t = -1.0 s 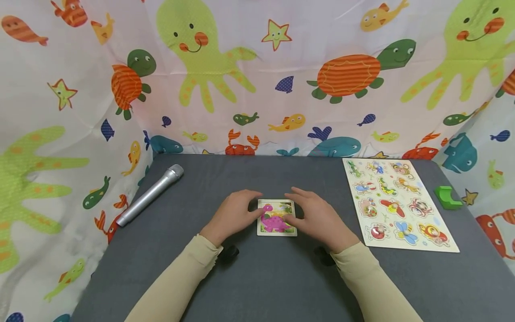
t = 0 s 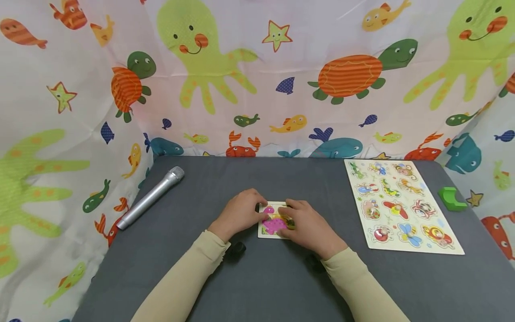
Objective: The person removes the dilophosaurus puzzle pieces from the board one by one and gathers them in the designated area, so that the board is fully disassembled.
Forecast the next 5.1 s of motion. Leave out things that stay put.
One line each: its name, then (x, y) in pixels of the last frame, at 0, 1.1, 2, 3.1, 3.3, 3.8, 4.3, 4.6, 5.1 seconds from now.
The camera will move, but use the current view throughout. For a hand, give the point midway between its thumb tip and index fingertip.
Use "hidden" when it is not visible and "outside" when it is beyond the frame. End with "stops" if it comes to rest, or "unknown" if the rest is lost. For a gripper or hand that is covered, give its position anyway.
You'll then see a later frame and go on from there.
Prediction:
puzzle piece with pink dinosaur head: (269, 209) (269, 209) (269, 209) (269, 208) (270, 208) (268, 208) (267, 207) (269, 208) (249, 199)
left hand: (270, 211) (270, 210) (271, 209) (272, 205) (272, 203) (271, 201) (270, 201) (272, 201) (251, 193)

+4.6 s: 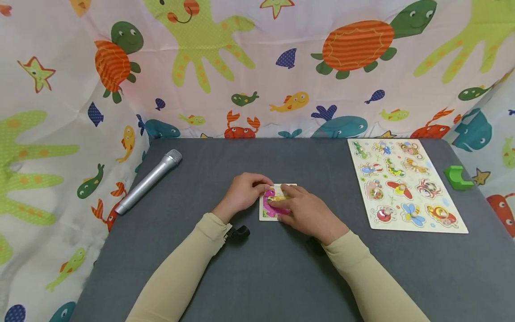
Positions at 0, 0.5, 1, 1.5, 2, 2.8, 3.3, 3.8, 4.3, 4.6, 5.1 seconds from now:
puzzle piece with pink dinosaur head: (270, 192) (249, 184) (209, 187) stops
cream puzzle piece with pink tab: (278, 191) (278, 191) (278, 191) (278, 191) (278, 191) (278, 191) (279, 192) (278, 192) (279, 191) (278, 191) (265, 184)
left hand: (272, 185) (251, 177) (211, 182) (212, 180) (225, 177) (275, 193) (276, 194) (275, 192) (278, 187) (278, 186) (261, 179)

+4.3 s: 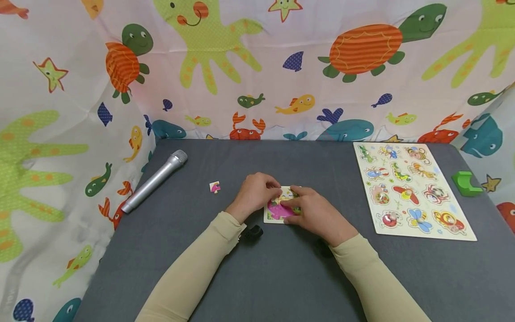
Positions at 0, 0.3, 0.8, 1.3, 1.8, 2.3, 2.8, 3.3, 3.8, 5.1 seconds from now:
cream puzzle piece with pink tab: (283, 193) (283, 193) (269, 185) (236, 182) (233, 183) stops
left hand: (283, 189) (283, 188) (266, 181) (234, 178) (230, 180) (231, 179) (249, 180) (287, 194) (293, 197) (292, 196)

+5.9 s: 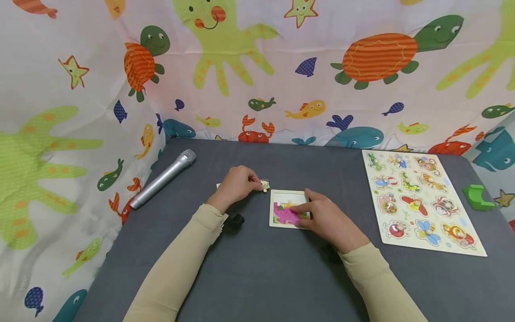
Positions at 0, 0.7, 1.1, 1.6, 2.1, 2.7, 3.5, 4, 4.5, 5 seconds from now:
puzzle piece with pink dinosaur neck: (278, 208) (278, 208) (278, 208) (279, 207) (279, 208) (279, 207) (250, 207) (219, 206) stops
left hand: (264, 187) (261, 185) (278, 201) (280, 207) (280, 206) (280, 202) (250, 201) (219, 202) (218, 202) (250, 201)

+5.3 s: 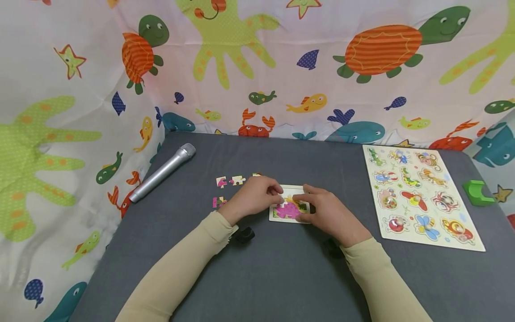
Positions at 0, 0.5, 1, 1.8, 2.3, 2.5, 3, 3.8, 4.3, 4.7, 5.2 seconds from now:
pink and yellow cross-shaped puzzle piece: (289, 203) (290, 202) (291, 202) (290, 202) (289, 202) (279, 200) (242, 197) (236, 197) stops
left hand: (284, 197) (293, 199) (293, 200) (293, 193) (290, 192) (280, 191) (244, 189) (238, 189) (240, 187) (282, 195) (301, 200)

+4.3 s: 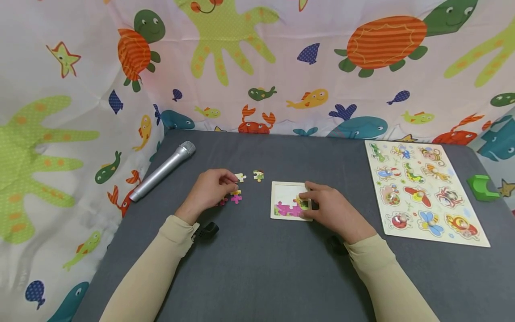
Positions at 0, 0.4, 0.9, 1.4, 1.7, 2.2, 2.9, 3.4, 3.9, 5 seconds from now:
yellow and green edge puzzle piece: (300, 201) (300, 201) (304, 202) (304, 202) (304, 201) (303, 201) (295, 198) (259, 191) (256, 193) hidden
left hand: (241, 185) (283, 193) (303, 198) (304, 199) (303, 198) (303, 194) (295, 189) (261, 186) (257, 188) (283, 208)

